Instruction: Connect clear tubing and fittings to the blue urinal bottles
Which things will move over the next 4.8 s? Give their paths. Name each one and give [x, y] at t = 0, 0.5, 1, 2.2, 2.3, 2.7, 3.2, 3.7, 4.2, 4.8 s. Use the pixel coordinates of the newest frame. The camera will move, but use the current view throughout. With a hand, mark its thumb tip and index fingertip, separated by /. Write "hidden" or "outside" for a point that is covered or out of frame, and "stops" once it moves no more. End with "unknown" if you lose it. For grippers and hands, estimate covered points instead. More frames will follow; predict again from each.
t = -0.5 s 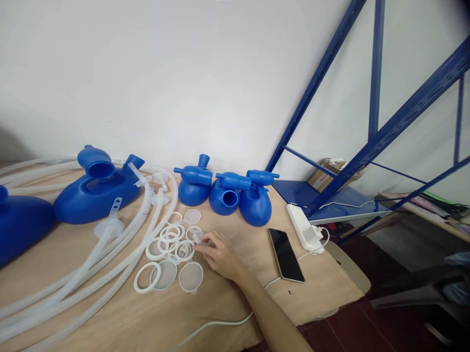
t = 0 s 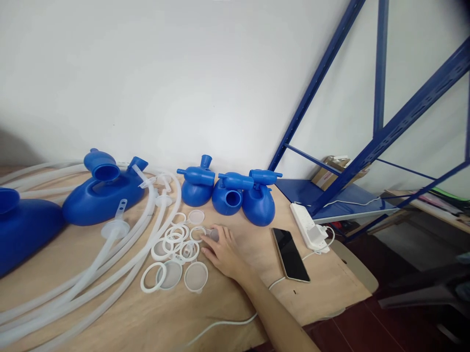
blue urinal bottle: [227, 198] [227, 198] [227, 198] [228, 210] [227, 213] [229, 219] [229, 221] [231, 223] stops
blue funnel adapter: [237, 181] [237, 181] [237, 181] [228, 190] [221, 195] [222, 194] [221, 196] [221, 199] stops
white plastic ring: [198, 234] [211, 245] [212, 249] [216, 204] [201, 203] [201, 203] [201, 202] [202, 201] [197, 203] [197, 203]
translucent round lid: [211, 234] [224, 237] [217, 255] stops
right hand: [203, 248]/[200, 236] [215, 243]/[214, 245] [212, 233]/[212, 236] [235, 183]/[230, 179] [236, 180]/[228, 180] [229, 189]/[221, 191] [226, 197]/[224, 181] [229, 212]/[224, 170] [229, 209]/[217, 174] [225, 207]/[214, 180]

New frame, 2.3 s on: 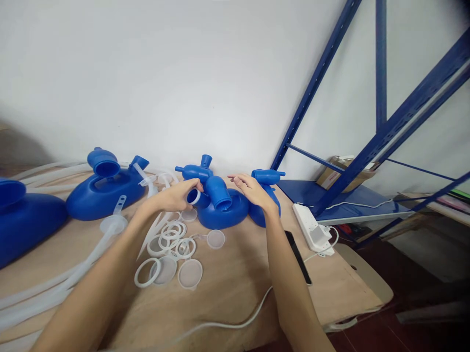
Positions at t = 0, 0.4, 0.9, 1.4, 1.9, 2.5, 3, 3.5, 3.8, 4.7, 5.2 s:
blue urinal bottle: [223, 210] [226, 217] [226, 219] [228, 220] [227, 221] [226, 221] [224, 221] [223, 222] [220, 220] [216, 219] [216, 219]
blue funnel adapter: [218, 192] [220, 192] [219, 194] [218, 197] [218, 196] [217, 197] [217, 198] [218, 199] [222, 195] [224, 178] [224, 177]
white plastic ring: hidden hidden hidden hidden hidden hidden [188, 186] [202, 189] [208, 186] [204, 176] [204, 175]
left hand: [191, 206]/[201, 193] [208, 198]/[209, 189] [206, 197]/[212, 177] [206, 194]/[208, 181] [183, 233]/[175, 217] [185, 230]/[182, 222] [198, 176]/[198, 183] [210, 193]/[209, 200] [212, 193]/[213, 187] [220, 194]/[215, 164] [222, 192]/[214, 164]
right hand: [233, 177]/[225, 177] [226, 187]/[220, 189] [223, 194]/[223, 180] [225, 208]/[221, 168] [225, 205]/[215, 172] [220, 202]/[212, 177] [225, 200]/[212, 180] [228, 202]/[215, 184] [230, 196]/[214, 182] [224, 168]/[234, 180] [225, 167]/[233, 180]

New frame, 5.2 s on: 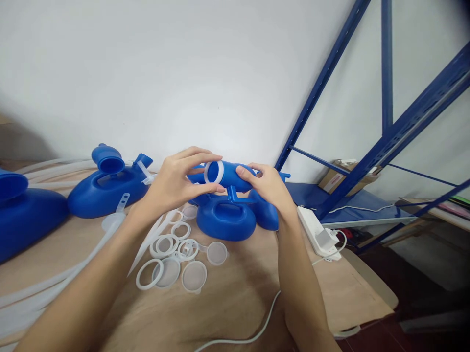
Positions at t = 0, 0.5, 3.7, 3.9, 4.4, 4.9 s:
blue funnel adapter: [231, 176] [220, 168] [232, 188] [235, 189] [240, 189] [239, 190]
white plastic ring: [214, 172] [198, 161] [217, 184] [221, 187] [229, 186] [231, 187]
clear tubing with cap fitting: hidden hidden hidden [106, 229] [125, 231] [134, 228]
left hand: [233, 190]/[223, 162] [213, 174]/[208, 147] unknown
right hand: [234, 164]/[240, 179] [236, 194]/[239, 155] [237, 185]/[231, 181] [239, 185]/[232, 180] [246, 184]/[234, 180] [248, 185]/[235, 179]

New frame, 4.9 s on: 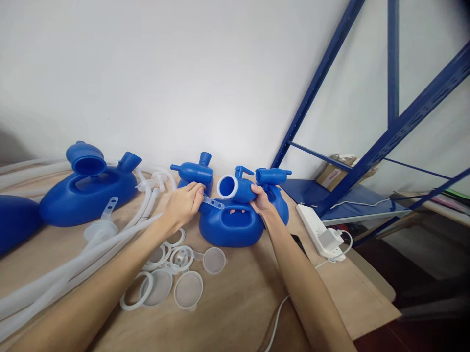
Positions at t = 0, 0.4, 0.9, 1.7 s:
clear tubing with cap fitting: [117, 238] [122, 235] [116, 226] [120, 243]
left hand: [200, 187]/[205, 192] [200, 188]/[199, 194] [210, 196]/[215, 195] [213, 201]/[211, 200]

